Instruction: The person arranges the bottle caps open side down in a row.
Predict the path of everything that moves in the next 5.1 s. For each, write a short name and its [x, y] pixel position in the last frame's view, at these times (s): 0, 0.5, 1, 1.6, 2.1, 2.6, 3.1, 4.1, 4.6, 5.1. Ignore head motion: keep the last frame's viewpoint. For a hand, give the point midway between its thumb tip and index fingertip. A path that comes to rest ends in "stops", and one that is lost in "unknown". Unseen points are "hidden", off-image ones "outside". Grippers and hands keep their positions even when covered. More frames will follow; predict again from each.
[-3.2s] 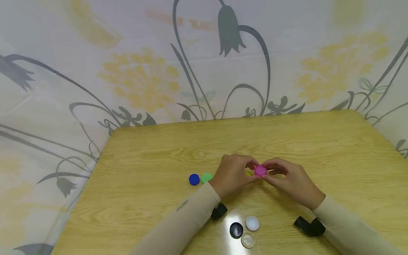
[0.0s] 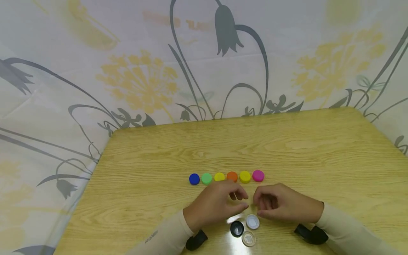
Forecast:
white bottle cap with blue logo: [252, 222] [252, 222] [252, 221] [250, 218] [249, 213] [248, 204] [248, 203] [246, 197] stops
left hand: [248, 201] [249, 213] [250, 218] [250, 217] [249, 212] [248, 204] [247, 203] [245, 196] [245, 199] [244, 201]
right hand: [257, 210] [257, 220] [256, 221] [254, 220] [252, 214] [251, 206] [251, 204] [249, 194] [249, 196] [248, 199]

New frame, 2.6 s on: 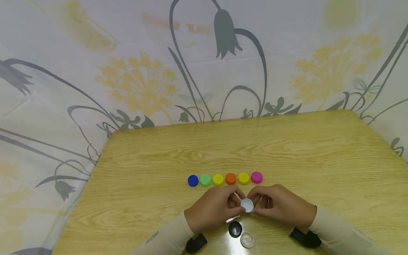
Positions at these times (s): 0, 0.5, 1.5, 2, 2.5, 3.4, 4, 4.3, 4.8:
white bottle cap with blue logo: [247, 205] [247, 204] [244, 198] [244, 199] [244, 201] [245, 201] [245, 199] [247, 196] [246, 196]
left hand: [246, 205] [246, 204] [243, 198] [243, 200] [242, 202] [245, 200] stops
right hand: [249, 207] [249, 206] [247, 195] [247, 197] [247, 200] [247, 200] [247, 199] [249, 195] [247, 195]

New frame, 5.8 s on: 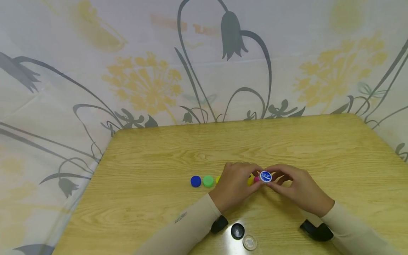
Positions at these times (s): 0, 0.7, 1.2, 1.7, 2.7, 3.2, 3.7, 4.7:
white bottle cap with blue logo: [266, 176] [278, 167] [275, 175] [273, 179] stops
left hand: [265, 177] [279, 166] [275, 175] [273, 179] [271, 178] [268, 174] [251, 197] [235, 226]
right hand: [266, 178] [279, 167] [275, 176] [274, 180] [273, 179] [272, 178] [261, 189] [242, 225]

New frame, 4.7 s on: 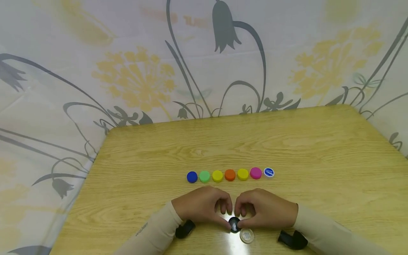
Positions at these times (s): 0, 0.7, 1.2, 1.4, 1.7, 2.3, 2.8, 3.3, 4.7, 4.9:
black bottle cap: [235, 225] [235, 220] [234, 211] [235, 211] [235, 211] [237, 201] [237, 196] [238, 193] stops
left hand: [232, 220] [231, 220] [233, 212] [233, 211] [233, 211] [235, 202] [236, 197] [237, 192] [236, 197] [237, 196]
right hand: [238, 220] [238, 218] [237, 211] [237, 211] [236, 211] [238, 202] [239, 197] [239, 194] stops

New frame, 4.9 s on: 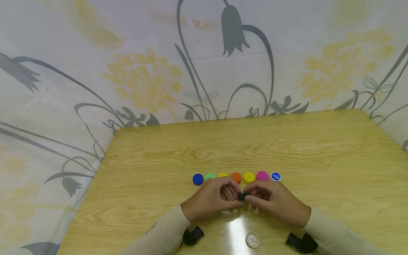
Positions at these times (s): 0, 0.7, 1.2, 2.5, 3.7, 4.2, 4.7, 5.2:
black bottle cap: [242, 196] [244, 193] [244, 192] [274, 171] [288, 169] [287, 172] stops
left hand: [243, 199] [244, 193] [244, 193] [272, 171] [283, 168] stops
right hand: [246, 195] [245, 191] [246, 192] [276, 172] [289, 169] [289, 172] stops

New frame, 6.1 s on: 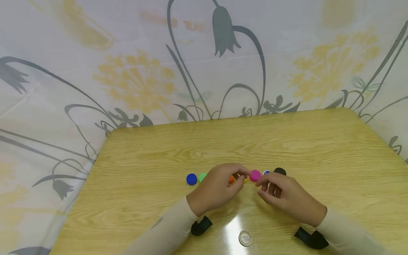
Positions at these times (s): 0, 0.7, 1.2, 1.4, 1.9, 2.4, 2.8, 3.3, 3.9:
beige bottle cap: [245, 238] [245, 238] [245, 238] [245, 238] [243, 233] [243, 223] [243, 211] [244, 204] [244, 202]
left hand: [250, 176] [240, 223] [238, 236] [239, 235] [239, 233] [240, 223] [243, 212] [243, 203] [244, 203]
right hand: [257, 190] [247, 219] [249, 234] [248, 235] [246, 232] [245, 223] [245, 213] [245, 205] [247, 199]

